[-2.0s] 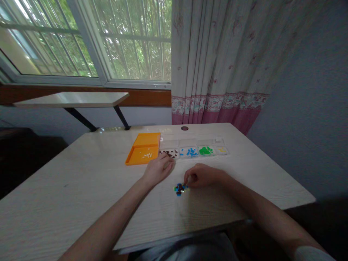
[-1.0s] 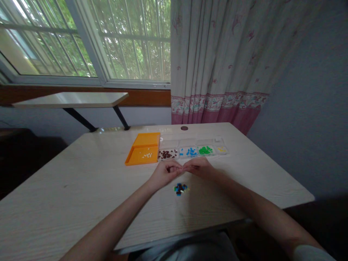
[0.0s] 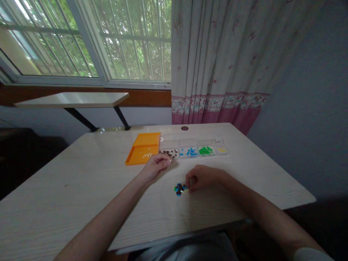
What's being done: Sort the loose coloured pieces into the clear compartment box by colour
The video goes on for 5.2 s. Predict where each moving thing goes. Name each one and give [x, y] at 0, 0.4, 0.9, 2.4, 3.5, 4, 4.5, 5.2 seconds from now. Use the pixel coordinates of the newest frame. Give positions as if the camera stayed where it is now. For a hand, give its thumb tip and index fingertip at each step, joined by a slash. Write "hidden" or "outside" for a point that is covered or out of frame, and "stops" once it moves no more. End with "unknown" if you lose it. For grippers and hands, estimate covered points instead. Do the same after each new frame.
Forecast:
small white piece: [171, 160] [148, 150] hidden hidden hidden hidden hidden hidden
small white piece: hidden [187, 189] [189, 175] [171, 157] [169, 157] [162, 152] [144, 155] hidden
small blue piece: hidden hidden hidden hidden hidden hidden [186, 186] [182, 169]
left hand: [172, 163]/[171, 164] [149, 152]/[147, 153] [142, 153]/[140, 154] [169, 160]/[171, 157] [168, 159]/[169, 156] [162, 153]/[162, 152] [143, 157]/[142, 157] [180, 172]/[181, 173]
right hand: [192, 192]/[188, 188] [192, 192]/[189, 188] [188, 181]/[187, 180] [190, 188]/[187, 186] [191, 191]/[187, 187] [190, 190]/[187, 186] [190, 188]/[187, 186] [184, 170]/[183, 168]

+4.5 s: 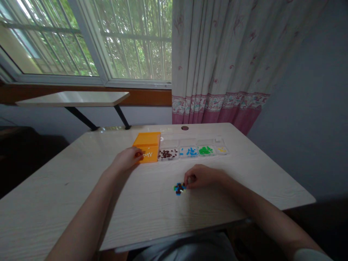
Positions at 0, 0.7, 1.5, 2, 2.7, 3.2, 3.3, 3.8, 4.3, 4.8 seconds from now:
small blue piece: [185, 186] [182, 168] [183, 164] [192, 152] [194, 151] [194, 151] hidden hidden hidden hidden
small brown piece: hidden hidden hidden hidden [175, 188] [174, 179] [173, 180] [174, 177] [178, 174] [186, 161]
left hand: [143, 156]/[141, 156] [180, 172]/[181, 172] [178, 172]/[178, 170] [174, 187]/[171, 186] [173, 193]/[174, 188] [172, 182]/[175, 180] [171, 181]/[175, 178] [170, 180]/[173, 181] [176, 175]/[176, 176] [179, 182]/[178, 180]
right hand: [189, 187]/[186, 186] [183, 169]/[183, 167] [185, 166]/[184, 164] [194, 154]/[193, 153] [195, 151]/[195, 151] [196, 151]/[195, 151] [193, 155]/[191, 155] [185, 172]/[182, 172] [181, 176]/[179, 173] [188, 162]/[187, 159]

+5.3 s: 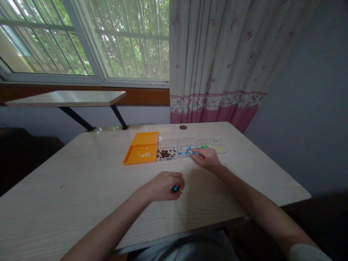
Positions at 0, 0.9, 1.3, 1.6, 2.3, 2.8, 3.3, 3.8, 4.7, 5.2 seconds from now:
small brown piece: [190, 154] [164, 150] hidden hidden hidden hidden hidden hidden hidden hidden
small white piece: [181, 191] [179, 182] [177, 174] [177, 165] [178, 166] [168, 159] [156, 151] [151, 153] hidden hidden
small brown piece: hidden hidden hidden hidden hidden [182, 184] [182, 183] [180, 171] [177, 168] [168, 160]
left hand: [177, 193]/[181, 193] [174, 184]/[178, 185] [174, 176]/[179, 175] [177, 165]/[173, 166] [176, 168]/[177, 167] [165, 160]/[167, 158] [155, 153]/[155, 151] [151, 153]/[153, 152] [175, 169]/[177, 168] [166, 161]/[168, 157]
right hand: [191, 155]/[191, 152] [165, 151]/[165, 150] [164, 151]/[163, 150] [181, 166]/[178, 163] [180, 169]/[180, 167] [187, 185]/[183, 183] [186, 184]/[183, 182] [183, 172]/[182, 171] [182, 169]/[181, 167] [181, 187]/[178, 184]

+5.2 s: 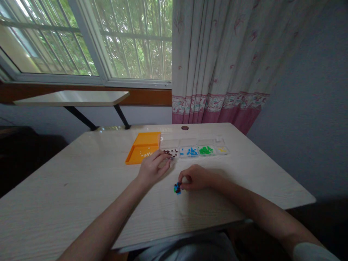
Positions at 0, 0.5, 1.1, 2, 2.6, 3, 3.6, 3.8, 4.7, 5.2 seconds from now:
small brown piece: [170, 160] [171, 159] [165, 155] hidden hidden hidden hidden hidden hidden hidden
small brown piece: [179, 184] [180, 184] [179, 179] [180, 166] [170, 155] [170, 155] [164, 152] hidden hidden hidden
small yellow piece: hidden hidden hidden hidden hidden [183, 185] [183, 181] [181, 171] [188, 158] [189, 156]
left hand: [168, 161]/[170, 158] [169, 162]/[171, 158] [165, 157]/[165, 156] [177, 170]/[179, 169] [168, 157]/[169, 155] [167, 157]/[169, 154] [163, 154]/[164, 152] [174, 166]/[176, 164] [178, 178]/[177, 179] [178, 182]/[177, 180]
right hand: [182, 188]/[180, 184] [183, 187]/[181, 184] [181, 177]/[180, 177] [180, 165]/[183, 169] [187, 187]/[182, 183] [187, 187]/[182, 182] [186, 181]/[185, 179] [182, 170]/[184, 171] [188, 159]/[188, 158] [190, 157]/[189, 156]

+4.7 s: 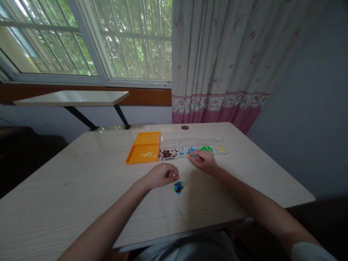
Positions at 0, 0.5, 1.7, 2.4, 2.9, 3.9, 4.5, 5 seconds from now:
small yellow piece: [188, 157] [189, 155] [223, 147] stops
small blue piece: hidden [178, 182] [178, 182] [179, 172] [179, 170] [192, 152] [194, 150] hidden
small blue piece: hidden hidden hidden hidden hidden [181, 183] [180, 182] [180, 173]
left hand: [178, 178]/[177, 178] [178, 181]/[177, 180] [178, 181]/[178, 183] [177, 172]/[178, 174] [178, 169]/[177, 171] [179, 181]/[184, 184] [179, 183]/[182, 183] [178, 173]/[179, 175]
right hand: [188, 158]/[188, 157] [190, 157]/[189, 155] [225, 147]/[225, 147] [203, 153]/[201, 153] [181, 172]/[181, 170] [194, 153]/[193, 153] [196, 150]/[195, 150] [186, 171]/[185, 170]

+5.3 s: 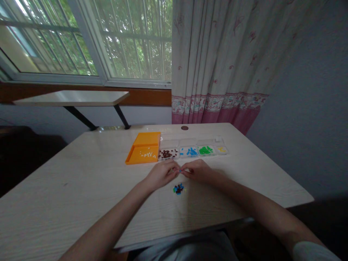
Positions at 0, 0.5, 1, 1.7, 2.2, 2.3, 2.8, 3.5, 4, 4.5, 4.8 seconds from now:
small blue piece: [180, 171] [191, 155] [194, 151] [194, 150] hidden hidden hidden hidden hidden hidden hidden
small blue piece: hidden hidden hidden [184, 186] [184, 186] [184, 186] [183, 185] [181, 177] [181, 173] [185, 164] [194, 151]
left hand: [178, 172]/[180, 172] [181, 181]/[182, 182] [179, 184]/[182, 185] [176, 181]/[182, 183] [178, 183]/[182, 185] [178, 183]/[181, 185] [176, 179]/[179, 182] [181, 179]/[179, 181] [181, 176]/[179, 178] [183, 182]/[183, 179] [188, 203]/[189, 200]
right hand: [183, 172]/[182, 171] [192, 156]/[191, 156] [196, 152]/[194, 151] [197, 149]/[195, 149] [192, 160]/[189, 160] [190, 163]/[188, 163] [188, 186]/[182, 184] [183, 178]/[182, 177] [184, 174]/[183, 172] [188, 165]/[187, 165] [195, 153]/[194, 152]

